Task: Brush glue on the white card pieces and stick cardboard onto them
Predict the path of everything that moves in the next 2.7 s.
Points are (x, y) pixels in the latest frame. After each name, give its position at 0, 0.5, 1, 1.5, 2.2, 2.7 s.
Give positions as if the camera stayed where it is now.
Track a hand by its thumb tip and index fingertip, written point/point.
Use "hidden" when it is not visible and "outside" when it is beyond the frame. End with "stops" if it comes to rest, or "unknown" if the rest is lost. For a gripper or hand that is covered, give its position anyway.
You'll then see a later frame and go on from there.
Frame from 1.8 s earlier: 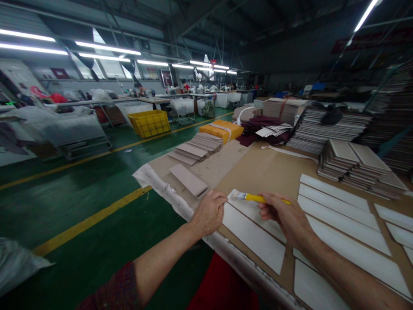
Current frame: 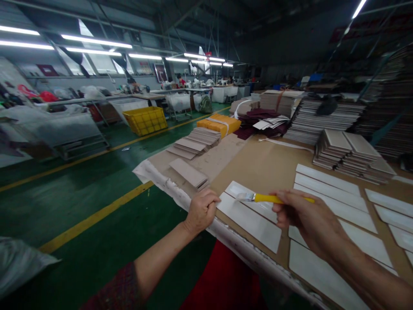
yellow-handled glue brush: (272, 198) (245, 202) (278, 221) (314, 244) (248, 200) (289, 232)
right hand: (278, 194)/(271, 195) (247, 198)/(244, 198) (279, 215)/(275, 218) (322, 238)/(313, 243) (251, 196)/(246, 197) (288, 225)/(289, 233)

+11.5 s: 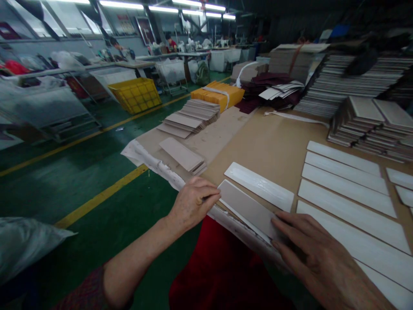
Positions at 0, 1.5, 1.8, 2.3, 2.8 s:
white card piece: (244, 220) (244, 220) (240, 219) (243, 216) (238, 208)
left hand: (221, 196)/(223, 196) (224, 205)/(224, 200) (224, 214)/(226, 196) (225, 207)/(228, 196) (227, 203)/(222, 211)
right hand: (281, 239)/(270, 223) (273, 247)/(265, 228) (279, 248)/(263, 237) (281, 249)/(263, 227) (277, 247)/(264, 232)

